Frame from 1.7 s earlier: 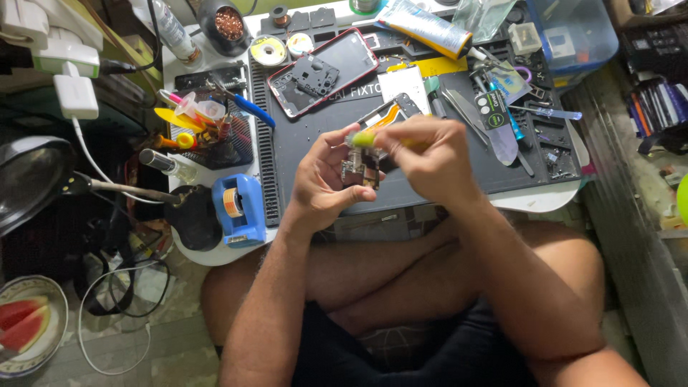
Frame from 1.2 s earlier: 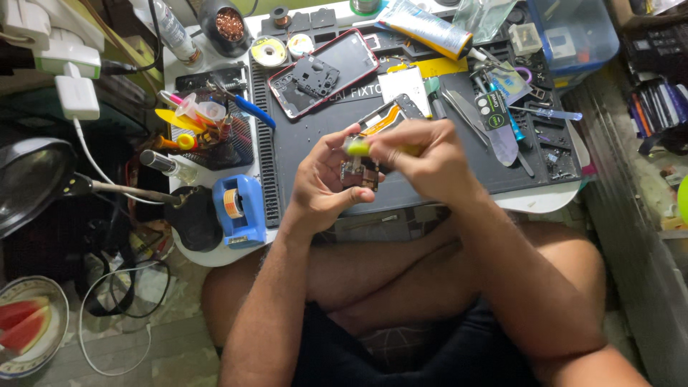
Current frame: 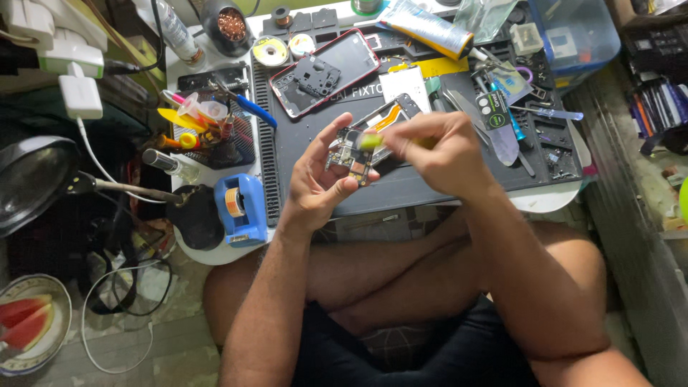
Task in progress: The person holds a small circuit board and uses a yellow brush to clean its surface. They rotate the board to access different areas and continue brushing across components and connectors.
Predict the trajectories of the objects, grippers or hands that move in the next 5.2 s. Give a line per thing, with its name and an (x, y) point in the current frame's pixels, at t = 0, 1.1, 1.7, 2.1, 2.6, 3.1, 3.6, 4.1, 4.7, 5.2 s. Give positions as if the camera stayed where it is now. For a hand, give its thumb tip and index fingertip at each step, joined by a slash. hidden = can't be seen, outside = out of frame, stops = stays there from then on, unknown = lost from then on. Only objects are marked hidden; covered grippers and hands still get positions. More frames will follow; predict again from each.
yellow brush: (387, 141) (377, 166) (385, 169) (389, 150) (386, 156) (383, 156) (378, 157) (387, 135) (372, 166) (411, 109)
left hand: (356, 182)/(344, 113) (366, 192)/(350, 116) (359, 188)/(342, 116) (353, 185)/(341, 114) (358, 183)/(343, 113) (358, 181)/(343, 113) (360, 184)/(345, 113) (362, 185)/(345, 113) (367, 193)/(353, 121) (362, 182)/(351, 117)
right hand: (384, 132)/(382, 128) (369, 154)/(369, 150) (377, 150)/(373, 150) (385, 144)/(380, 141) (384, 143)/(380, 143) (377, 144)/(374, 138) (371, 162)/(369, 153) (376, 143)/(374, 141) (365, 160)/(365, 156) (408, 104)/(406, 100)

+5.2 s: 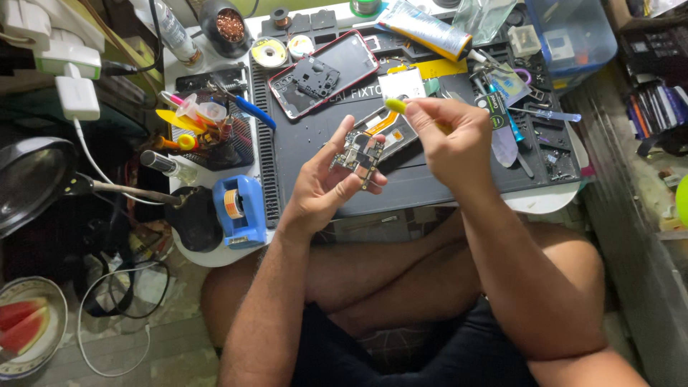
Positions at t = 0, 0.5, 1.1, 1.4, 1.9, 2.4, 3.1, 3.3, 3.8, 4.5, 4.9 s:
small circuit board: (359, 156) (357, 163) (353, 159) (353, 159) (351, 160) (346, 141) (348, 149) (350, 151) stops
yellow brush: (410, 111) (398, 142) (411, 132) (389, 142) (395, 140) (414, 137) (383, 137) (383, 142) (376, 167) (375, 160) (375, 159)
left hand: (361, 183)/(350, 119) (327, 166)/(357, 122) (370, 175)/(359, 137) (365, 167)/(355, 138) (366, 167)/(356, 142) (358, 161)/(323, 110) (350, 163)/(338, 118) (347, 162)/(340, 120) (343, 164)/(342, 123) (338, 156)/(343, 116) (340, 153)/(347, 115)
right hand: (407, 105)/(404, 102) (374, 156)/(367, 141) (378, 135)/(375, 135) (369, 152)/(367, 135) (376, 151)/(370, 141) (370, 147)/(375, 137) (381, 140)/(374, 133) (380, 142)/(376, 138) (372, 163)/(370, 157) (374, 155)/(368, 153) (369, 156)/(364, 150)

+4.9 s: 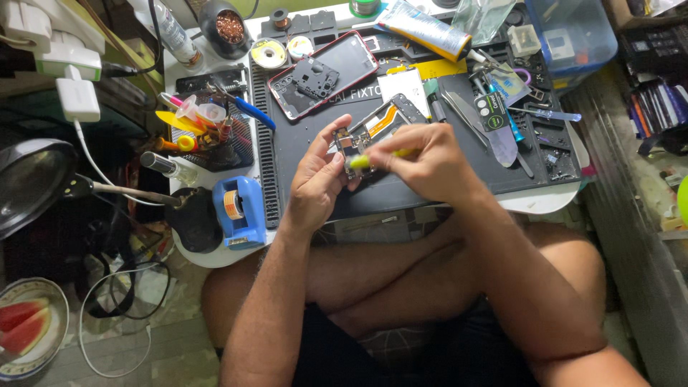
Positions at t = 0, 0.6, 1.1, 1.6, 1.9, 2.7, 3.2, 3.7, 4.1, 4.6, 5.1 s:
small circuit board: (355, 151) (362, 153) (360, 157) (362, 156) (361, 157) (354, 156) (348, 146) (343, 137) (331, 131) (339, 132) (366, 163)
yellow brush: (375, 159) (381, 132) (375, 148) (376, 137) (382, 140) (377, 145) (414, 107) (410, 124) (397, 152) (392, 128) (407, 143)
open phone chassis with orange flex cable: (382, 127) (382, 127) (382, 127) (382, 127) (382, 127) (382, 127) (382, 127) (382, 127) (374, 145) (375, 123) (375, 123)
left hand: (340, 153)/(347, 115) (342, 152)/(358, 117) (343, 152)/(363, 121) (346, 155)/(364, 124) (341, 151)/(361, 118) (338, 151)/(348, 116) (335, 149)/(333, 110) (352, 157)/(331, 109) (336, 145)/(309, 111) (345, 145)/(315, 114) (374, 182)/(351, 142)
right hand: (369, 156)/(364, 150) (377, 133)/(375, 126) (373, 138)/(370, 137) (374, 146)/(370, 143) (381, 132)/(377, 127) (371, 145)/(369, 142) (413, 103)/(410, 100) (405, 128)/(402, 100) (389, 162)/(389, 149) (381, 147)/(386, 129) (406, 145)/(396, 127)

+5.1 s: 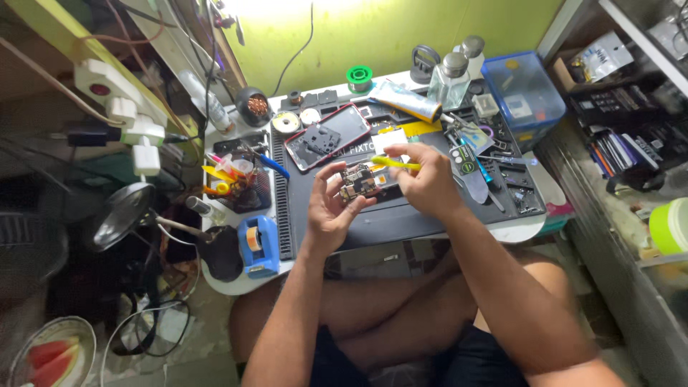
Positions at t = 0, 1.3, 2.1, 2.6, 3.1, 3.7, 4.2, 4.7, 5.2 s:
small circuit board: (358, 182) (354, 174) (359, 174) (360, 177) (359, 178) (365, 169) (362, 173) (356, 176) (356, 163)
yellow brush: (396, 163) (377, 166) (377, 164) (374, 163) (360, 172) (388, 153) (380, 161) (376, 171) (405, 149)
left hand: (366, 199)/(344, 163) (370, 189)/(344, 153) (374, 191)/(350, 154) (375, 192)/(352, 153) (373, 192)/(356, 148) (375, 190)/(353, 149) (375, 190)/(354, 152) (371, 188)/(352, 154) (362, 180)/(338, 143)
right hand: (395, 166)/(386, 149) (378, 160)/(376, 150) (370, 172)/(364, 164) (370, 163)/(369, 153) (359, 176)/(355, 164) (380, 155)/(380, 145) (378, 157)/(379, 147) (374, 165)/(376, 156) (389, 155)/(391, 129)

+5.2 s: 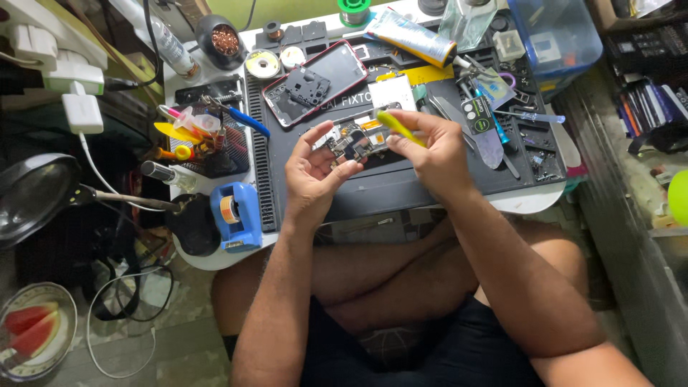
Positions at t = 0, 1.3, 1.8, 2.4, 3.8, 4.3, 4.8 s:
small circuit board: (349, 145) (350, 154) (353, 156) stops
yellow brush: (400, 129) (403, 130) (403, 133) (394, 141) (364, 170) (369, 155) (393, 124)
left hand: (356, 162)/(331, 125) (364, 174)/(338, 120) (369, 177)/(346, 126) (369, 178)/(346, 129) (373, 178)/(348, 137) stops
right hand: (383, 136)/(385, 108) (381, 143)/(372, 134) (380, 140)/(371, 133) (376, 147)/(373, 133) (361, 175)/(358, 168) (375, 164)/(364, 169) (391, 135)/(380, 133)

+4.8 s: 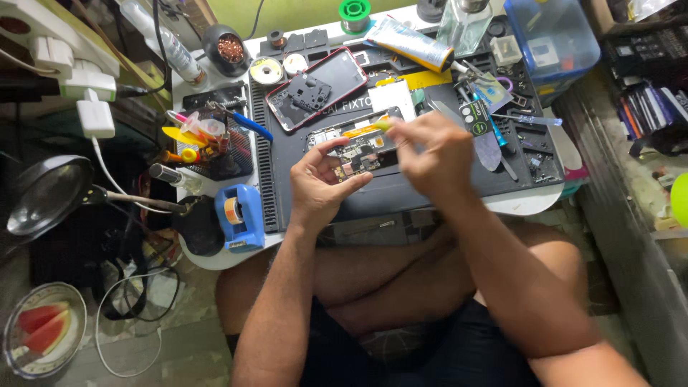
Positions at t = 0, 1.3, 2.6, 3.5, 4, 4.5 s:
yellow brush: (391, 128) (389, 145) (403, 162) (392, 134) (383, 155) (376, 157)
left hand: (375, 179)/(349, 139) (367, 176)/(343, 138) (365, 172)/(344, 134) (373, 180)/(355, 138) (366, 174)/(354, 142) (374, 179)/(365, 145)
right hand: (390, 139)/(379, 136) (377, 156)/(375, 152) (380, 159)/(374, 138) (377, 154)/(382, 124) (378, 152)/(375, 145) (374, 156)/(372, 151)

